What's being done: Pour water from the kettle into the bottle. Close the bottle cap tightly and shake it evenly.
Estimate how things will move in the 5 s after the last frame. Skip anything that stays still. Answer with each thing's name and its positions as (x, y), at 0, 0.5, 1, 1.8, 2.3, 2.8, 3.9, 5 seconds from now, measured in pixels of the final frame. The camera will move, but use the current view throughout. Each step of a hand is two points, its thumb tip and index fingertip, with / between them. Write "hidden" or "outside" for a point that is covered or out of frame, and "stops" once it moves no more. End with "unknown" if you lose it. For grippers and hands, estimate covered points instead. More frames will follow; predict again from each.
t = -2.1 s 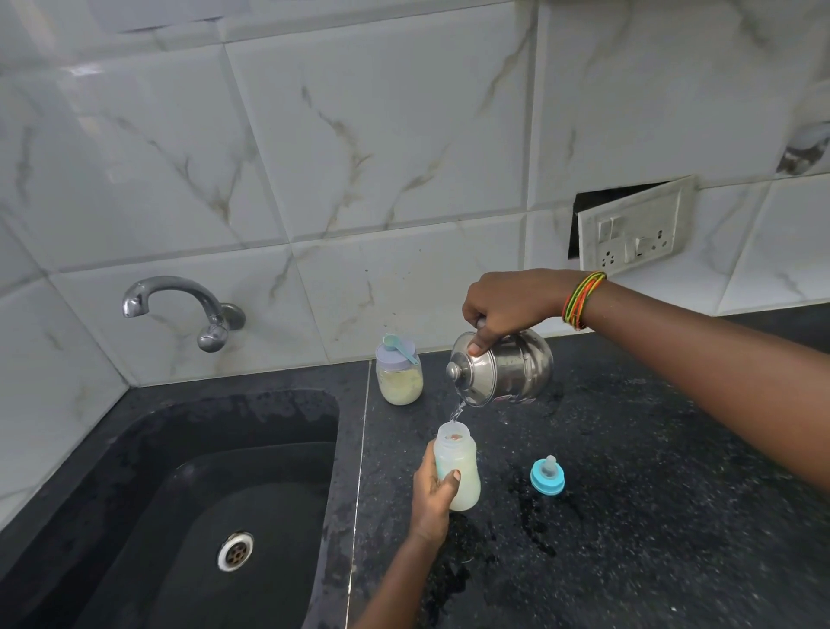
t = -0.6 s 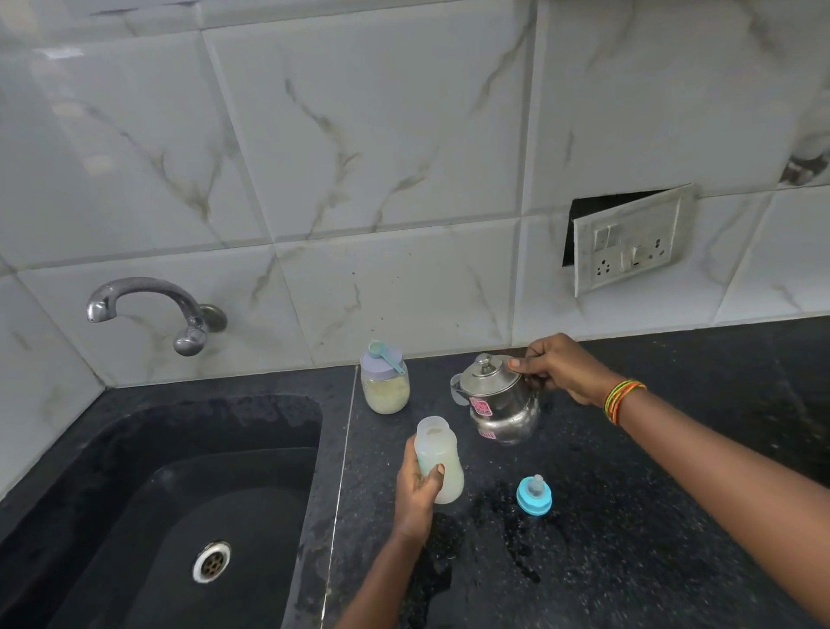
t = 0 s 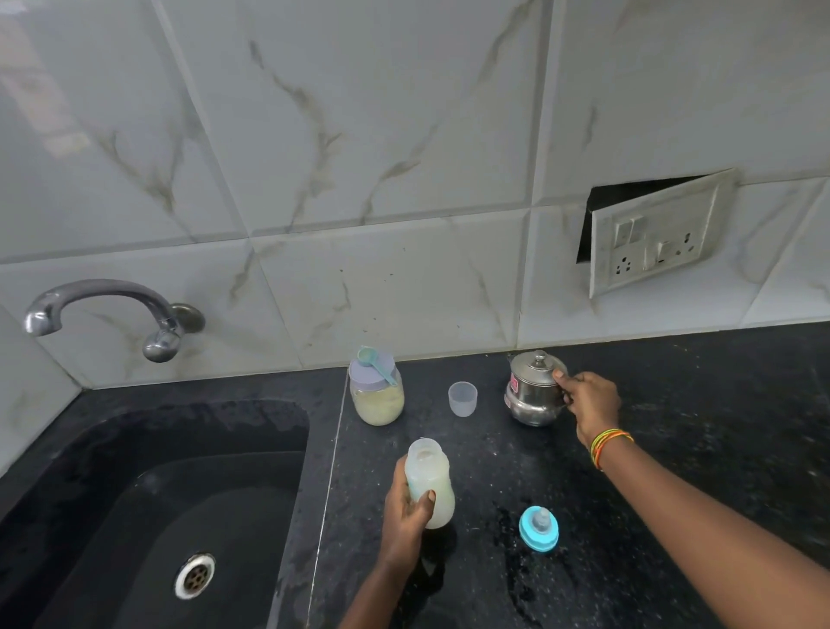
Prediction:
translucent baby bottle: (431, 485) (431, 481) (445, 507) (448, 551) (449, 563) (447, 565) (469, 511) (464, 488)
blue screw ring with nipple: (539, 528) (539, 528) (539, 528) (454, 514) (450, 543) (441, 534) (466, 451) (463, 428)
left hand: (437, 492)/(429, 456) (437, 487)/(429, 455) (453, 518)/(444, 476) (479, 575)/(458, 528) (473, 577)/(453, 524) (472, 578)/(454, 533) (496, 525)/(487, 482) (494, 497)/(476, 449)
right hand: (551, 372)/(563, 393) (548, 374)/(557, 393) (530, 425)/(535, 415) (464, 542)/(431, 508) (467, 555)/(425, 545) (415, 561)/(428, 502) (436, 494)/(431, 463) (426, 458)/(418, 430)

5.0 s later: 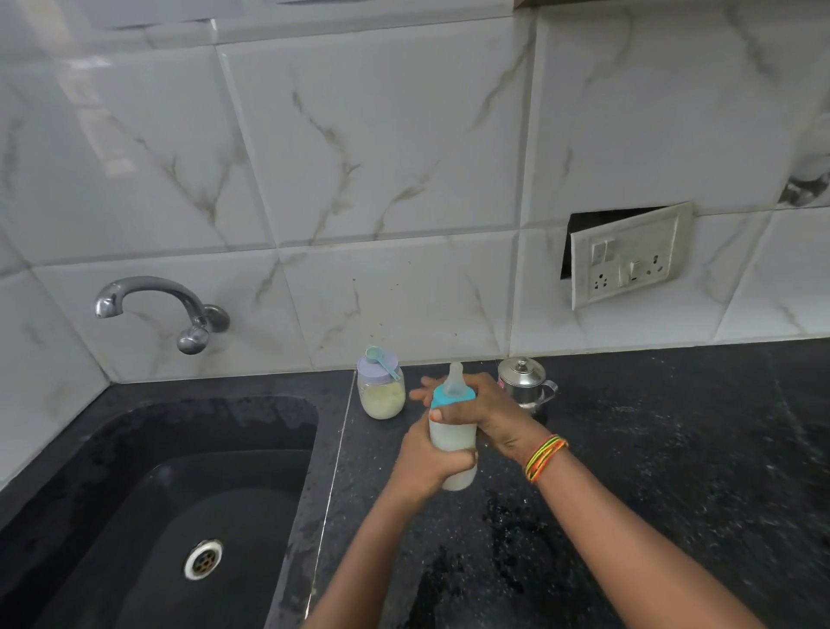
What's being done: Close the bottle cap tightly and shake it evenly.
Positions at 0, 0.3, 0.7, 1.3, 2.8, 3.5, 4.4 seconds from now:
translucent baby bottle: (454, 447) (440, 434) (450, 453) (420, 454) (451, 529) stops
blue screw ring with nipple: (454, 396) (444, 391) (445, 394) (420, 419) (449, 507) stops
clear plastic bottle cap: (458, 395) (458, 395) (458, 395) (458, 395) (447, 479) (446, 494) (451, 489)
left hand: (478, 451)/(465, 419) (477, 437)/(448, 405) (470, 462)/(469, 424) (441, 458)/(426, 432) (477, 534)/(456, 505) (473, 537)/(457, 511) (481, 549)/(444, 488)
right hand: (424, 416)/(418, 397) (408, 401)/(423, 390) (426, 427)/(410, 416) (408, 449)/(407, 425) (449, 515)/(442, 466) (410, 458)/(428, 481) (438, 541)/(441, 454)

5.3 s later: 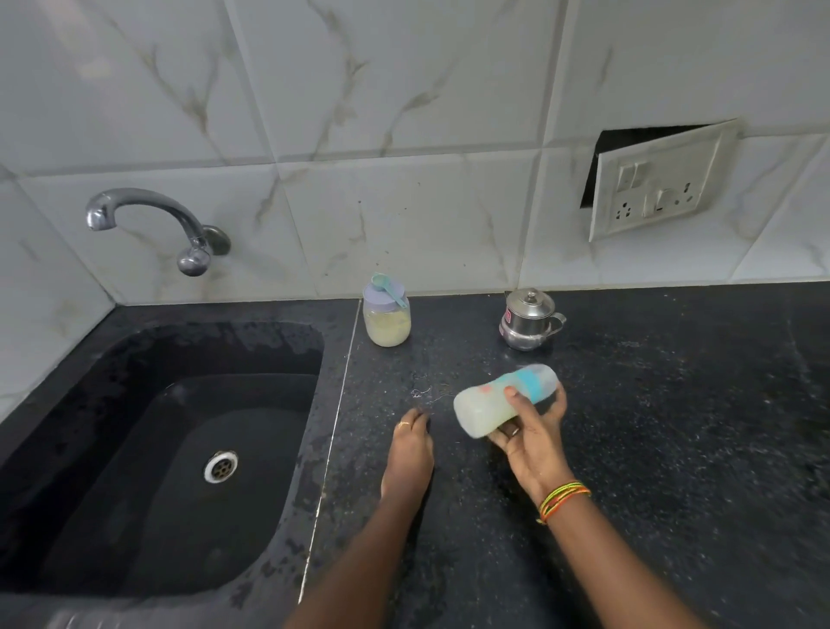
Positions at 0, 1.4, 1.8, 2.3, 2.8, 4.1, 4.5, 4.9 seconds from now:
translucent baby bottle: (488, 407) (465, 412) (484, 393) (470, 410) (457, 413) (472, 401) (463, 415) (474, 401)
blue screw ring with nipple: (528, 385) (497, 382) (524, 387) (505, 380) (493, 381) (512, 381) (498, 383) (516, 385)
clear plastic bottle cap: (542, 380) (511, 369) (536, 387) (519, 371) (507, 371) (527, 375) (513, 372) (530, 381)
right hand: (498, 396)/(538, 372) (476, 393)/(516, 361) (502, 382)/(534, 376) (490, 384)/(529, 368) (472, 391)/(515, 366) (486, 388)/(526, 367) stops

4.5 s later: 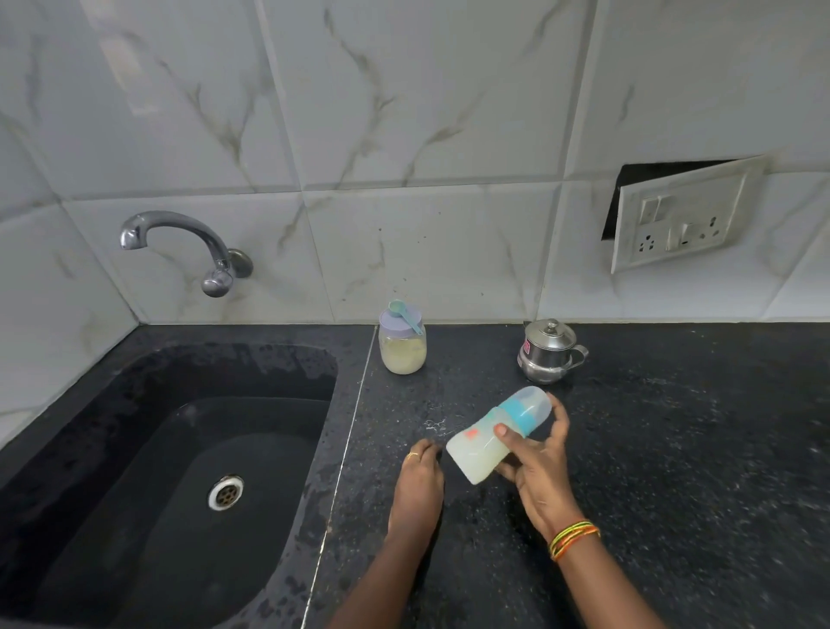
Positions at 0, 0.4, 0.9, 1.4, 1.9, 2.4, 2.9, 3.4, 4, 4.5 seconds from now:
translucent baby bottle: (480, 449) (491, 434) (493, 431) (482, 447) (480, 453) (490, 432) (482, 444) (481, 451) (494, 432) (481, 444)
blue screw ring with nipple: (517, 416) (537, 419) (537, 420) (522, 419) (522, 423) (534, 424) (523, 418) (512, 411) (537, 419) (524, 425)
clear plastic bottle cap: (533, 405) (551, 415) (552, 417) (538, 410) (536, 415) (549, 424) (540, 410) (523, 398) (552, 416) (540, 418)

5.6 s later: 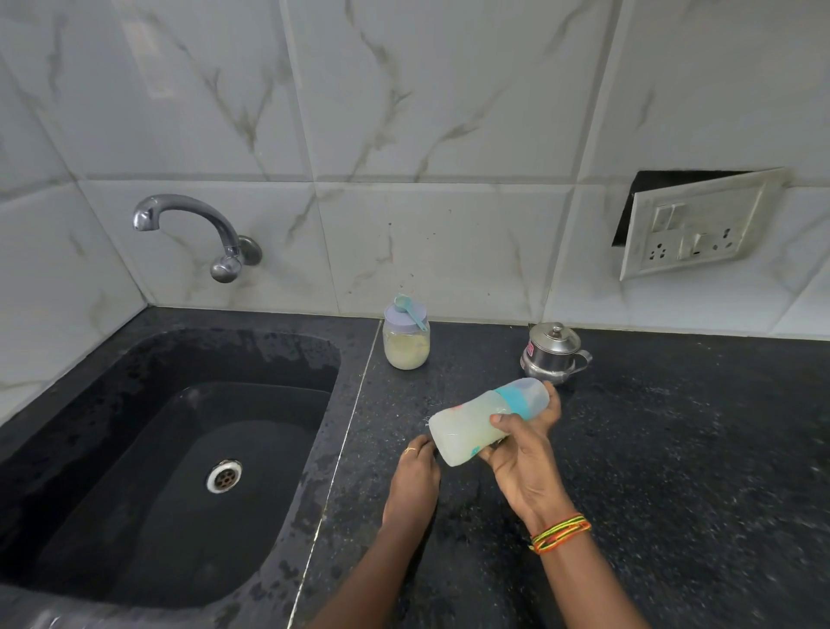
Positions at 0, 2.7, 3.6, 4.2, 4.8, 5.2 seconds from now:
translucent baby bottle: (467, 429) hidden (473, 449) (474, 453) (477, 446) (482, 438)
blue screw ring with nipple: (515, 402) hidden (513, 420) (513, 424) (522, 428) (529, 432)
clear plastic bottle cap: (530, 394) hidden (529, 409) (528, 412) (540, 422) (546, 430)

